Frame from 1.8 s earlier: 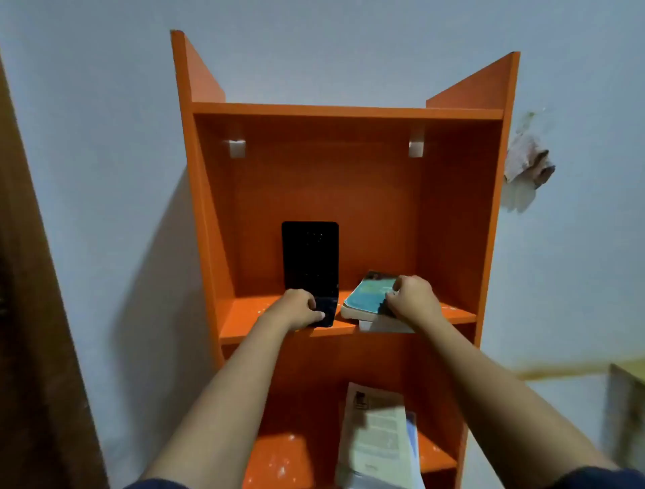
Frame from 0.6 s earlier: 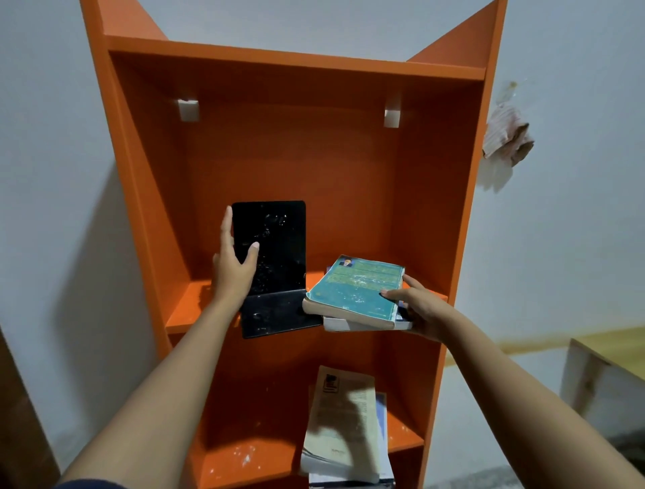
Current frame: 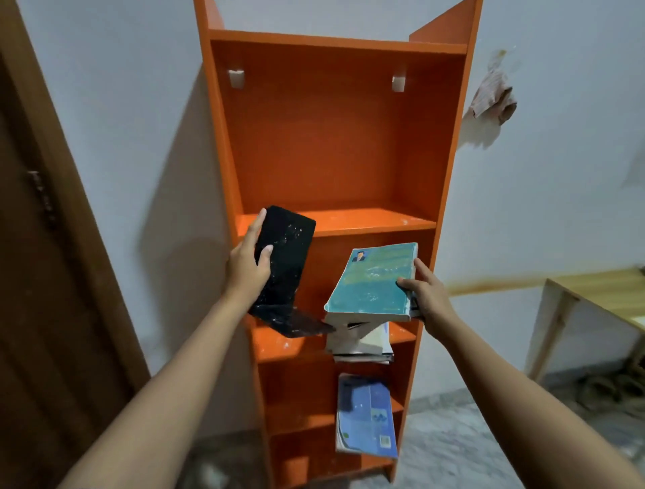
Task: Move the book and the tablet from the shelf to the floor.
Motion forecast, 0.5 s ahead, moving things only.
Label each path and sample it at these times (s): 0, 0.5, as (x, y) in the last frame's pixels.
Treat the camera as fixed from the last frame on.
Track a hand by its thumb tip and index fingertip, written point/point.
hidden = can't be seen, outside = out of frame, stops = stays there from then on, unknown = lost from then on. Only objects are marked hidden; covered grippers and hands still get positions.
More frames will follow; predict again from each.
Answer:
black L-shaped bookend (tablet): (283, 272) (175, 426)
book stack with teal cover: (372, 283) (266, 436)
left hand: (270, 246)/(263, 209) (154, 398)/(144, 362)
right hand: (398, 285)/(401, 256) (283, 419)/(281, 384)

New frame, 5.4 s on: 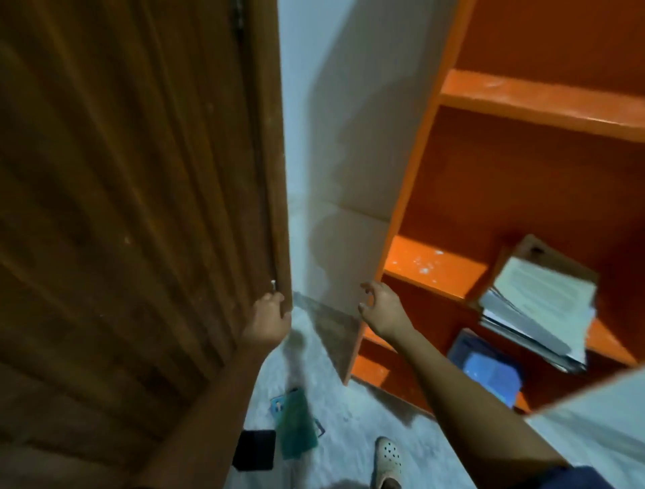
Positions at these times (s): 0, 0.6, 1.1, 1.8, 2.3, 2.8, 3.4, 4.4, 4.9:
book stack with cream cover: (539, 305) (539, 305) (542, 297) (539, 300) (492, 339) (333, 350) (318, 365) (301, 422) (303, 420)
blue book: (487, 370) (487, 370) (483, 387) (484, 392) (426, 414) (288, 416) (263, 388) (275, 421) (279, 421)
left hand: (291, 309)/(284, 301) (442, 360)/(436, 344) (455, 389)/(447, 363) (458, 390)/(453, 367) (403, 380)/(396, 373) (267, 390)/(258, 359) (247, 402)/(239, 396) (257, 411)/(252, 397) (257, 412)/(251, 402)
right hand: (363, 306)/(364, 286) (593, 335)/(619, 336) (560, 319)/(557, 308) (557, 325)/(557, 310) (515, 369)/(526, 347) (353, 369)/(357, 346) (331, 366)/(331, 356) (310, 422)/(311, 410) (313, 424)/(314, 414)

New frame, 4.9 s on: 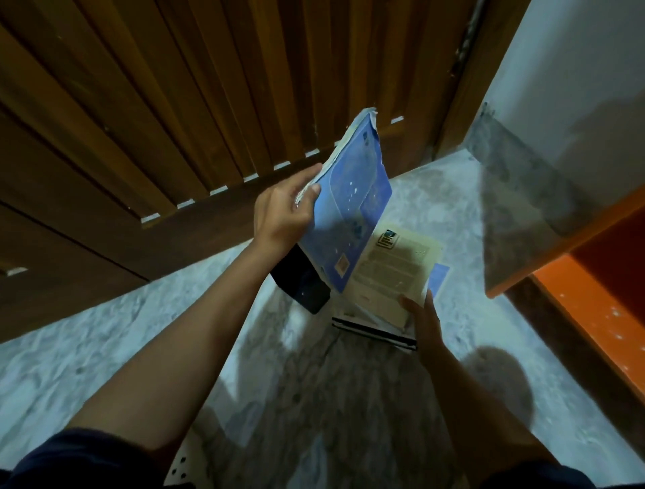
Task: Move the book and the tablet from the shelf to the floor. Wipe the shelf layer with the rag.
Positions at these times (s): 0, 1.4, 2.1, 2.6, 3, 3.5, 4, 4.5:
book stack with cream cover: (389, 282) (371, 333) (371, 333) (371, 333) (371, 333) hidden hidden hidden
blue book: (346, 202) (391, 272) (387, 265) (412, 240) stops
left hand: (317, 184)/(316, 164) (348, 268)/(343, 256) (353, 275)/(347, 268) (374, 129)/(357, 124) unknown
right hand: (402, 299)/(411, 288) (409, 292)/(422, 276) (405, 295)/(424, 283) (490, 150)/(494, 144) unknown

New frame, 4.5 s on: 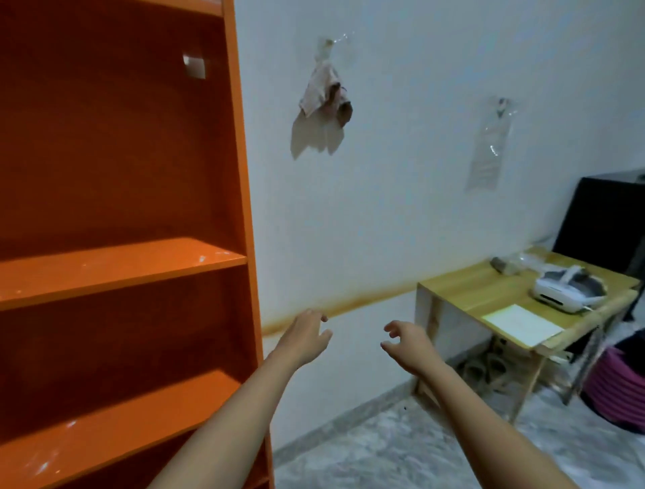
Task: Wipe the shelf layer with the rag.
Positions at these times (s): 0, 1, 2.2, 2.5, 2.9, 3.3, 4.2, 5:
pink checked rag: (326, 94) (326, 94) (336, 102) (337, 181) (289, 280) (128, 405) outside (43, 233)
left hand: (329, 328)/(324, 317) (321, 85)/(314, 72) (346, 74)/(339, 63) (357, 162)/(342, 149) (313, 246)/(306, 226) (114, 357)/(74, 331) outside outside
right hand: (383, 341)/(385, 329) (360, 93)/(357, 88) (359, 71)/(356, 65) (348, 144)/(348, 140) (298, 229)/(295, 230) (151, 322)/(112, 348) outside (55, 177)/(49, 171)

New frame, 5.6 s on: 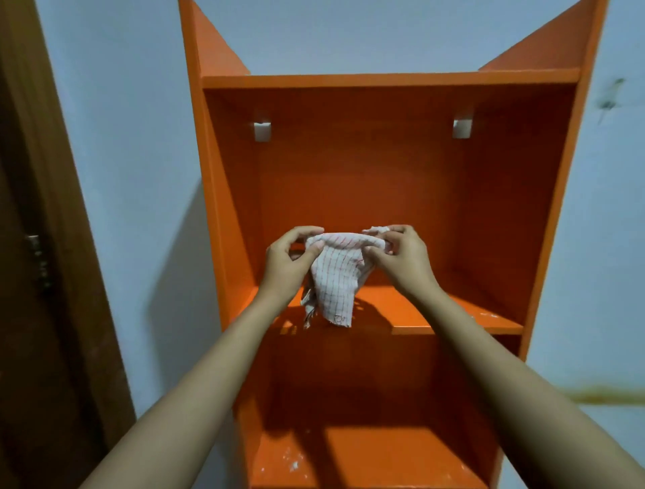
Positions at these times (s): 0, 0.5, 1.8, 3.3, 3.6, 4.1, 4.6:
pink checked rag: (336, 274) (446, 317) (441, 307) (365, 332) (396, 311) (324, 300) (301, 289)
left hand: (322, 241)/(324, 230) (418, 286)/(425, 276) (325, 279)/(320, 273) (235, 273)/(220, 240) (229, 271)/(205, 235) (227, 268)/(204, 233) (228, 269)/(207, 238)
right hand: (370, 248)/(368, 242) (466, 270)/(481, 263) (418, 293)/(442, 280) (361, 298)/(351, 304) (395, 288)/(384, 280) (318, 274)/(309, 277) (279, 274)/(287, 277)

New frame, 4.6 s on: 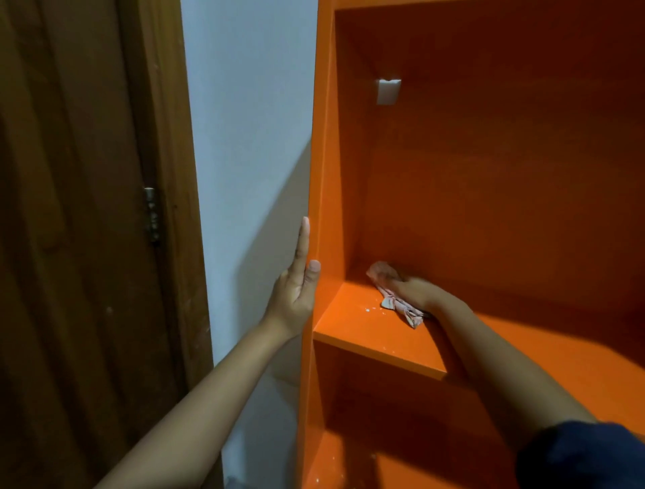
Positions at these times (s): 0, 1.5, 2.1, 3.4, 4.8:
pink checked rag: (396, 295) (386, 329) (337, 343) (368, 341) outside
left hand: (323, 264)/(304, 221) (319, 263)/(299, 218) (316, 264)/(300, 219) (318, 270)/(307, 230) (310, 415)/(295, 380)
right hand: (375, 273)/(380, 275) (404, 299)/(411, 261) (335, 300)/(338, 301) (347, 355)/(356, 314) outside

